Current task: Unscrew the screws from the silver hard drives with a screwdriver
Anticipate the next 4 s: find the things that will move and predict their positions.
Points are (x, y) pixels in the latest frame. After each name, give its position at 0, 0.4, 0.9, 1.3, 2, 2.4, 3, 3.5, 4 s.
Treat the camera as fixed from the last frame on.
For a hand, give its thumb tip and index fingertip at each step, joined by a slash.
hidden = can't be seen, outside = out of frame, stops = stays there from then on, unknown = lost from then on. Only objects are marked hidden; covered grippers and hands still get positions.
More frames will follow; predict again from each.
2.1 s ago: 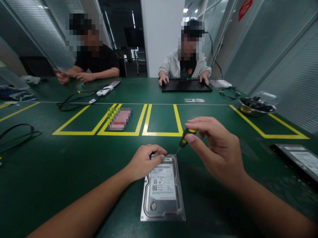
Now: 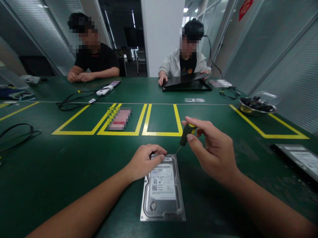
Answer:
black and yellow screwdriver: (186, 135) (186, 135) (186, 135) (185, 135) (183, 135) (184, 136) (188, 134) (198, 150) (202, 160)
silver hard drive with white label: (163, 186) (163, 186) (163, 186) (163, 186) (163, 186) (163, 187) (162, 186) (167, 181) (170, 174)
left hand: (163, 156)/(167, 155) (163, 156)/(167, 155) (163, 156)/(167, 154) (163, 156)/(167, 154) (163, 156)/(167, 154) (164, 160)/(167, 159) (168, 225)/(175, 185) (175, 216)/(179, 181) (174, 206)/(182, 175)
right hand: (190, 137)/(185, 120) (191, 135)/(185, 120) (188, 137)/(185, 122) (189, 136)/(186, 122) (187, 137)/(182, 122) (188, 136)/(183, 120) (191, 134)/(190, 117) (206, 164)/(196, 160) (215, 184)/(201, 177)

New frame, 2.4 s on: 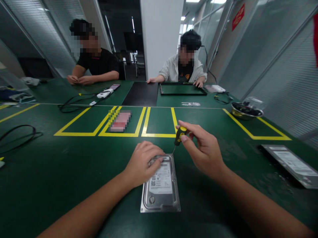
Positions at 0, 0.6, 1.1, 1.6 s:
black and yellow screwdriver: (179, 136) (182, 135) (191, 148) (195, 159)
silver hard drive with white label: (161, 182) (161, 181) (165, 177) (168, 171)
left hand: (162, 158)/(165, 158) (166, 214)/(172, 181) (172, 207)/(175, 177) (171, 199)/(178, 172)
right hand: (183, 137)/(178, 123) (185, 134)/(184, 120) (198, 160)/(189, 157) (206, 178)/(194, 174)

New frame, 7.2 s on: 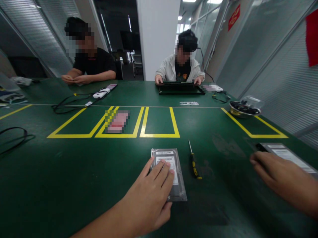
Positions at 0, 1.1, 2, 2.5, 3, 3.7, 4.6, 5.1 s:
black and yellow screwdriver: (194, 165) (194, 165) (194, 165) (194, 165) (194, 165) (201, 147) (216, 145) (216, 146)
left hand: (172, 203)/(177, 174) (168, 186)/(177, 187) (165, 184)/(171, 184) (163, 167)/(166, 169) (170, 146)/(168, 147) (175, 157)/(178, 157) (180, 169)/(182, 172) (179, 169)/(181, 171)

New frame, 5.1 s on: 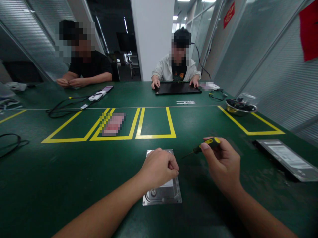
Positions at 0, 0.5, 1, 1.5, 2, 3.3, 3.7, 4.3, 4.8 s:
black and yellow screwdriver: (203, 147) (203, 147) (202, 147) (201, 148) (200, 148) (197, 162) stops
left hand: (174, 170)/(176, 172) (175, 172)/(176, 171) (174, 171)/(175, 172) (174, 166)/(175, 171) (172, 168)/(175, 172) (184, 204)/(179, 185) (182, 200)/(179, 186) stops
right hand: (202, 145)/(203, 141) (202, 146)/(203, 142) (200, 147)/(202, 142) (200, 147)/(201, 143) (200, 147)/(202, 143) (198, 164)/(213, 147) (197, 164)/(209, 147) (197, 165)/(210, 149) (199, 166)/(213, 148)

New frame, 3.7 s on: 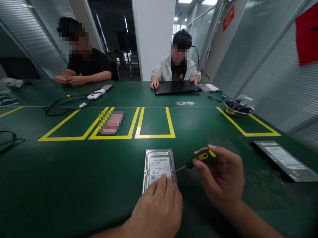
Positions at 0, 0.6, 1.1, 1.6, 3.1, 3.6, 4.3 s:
right hand: (196, 164)/(209, 147) (196, 165)/(209, 148) (198, 165)/(213, 148) (196, 165)/(210, 148) (198, 165)/(211, 148) (196, 165)/(210, 148) (195, 163)/(200, 146)

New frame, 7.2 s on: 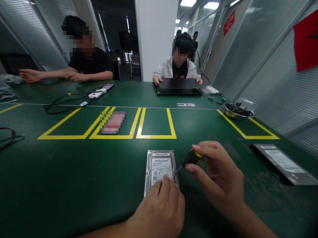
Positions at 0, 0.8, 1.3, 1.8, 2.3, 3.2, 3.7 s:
right hand: (190, 165)/(193, 149) (192, 164)/(195, 146) (189, 167)/(195, 151) (195, 166)/(199, 148) (193, 169)/(197, 148) (192, 168)/(197, 147) (195, 165)/(202, 147)

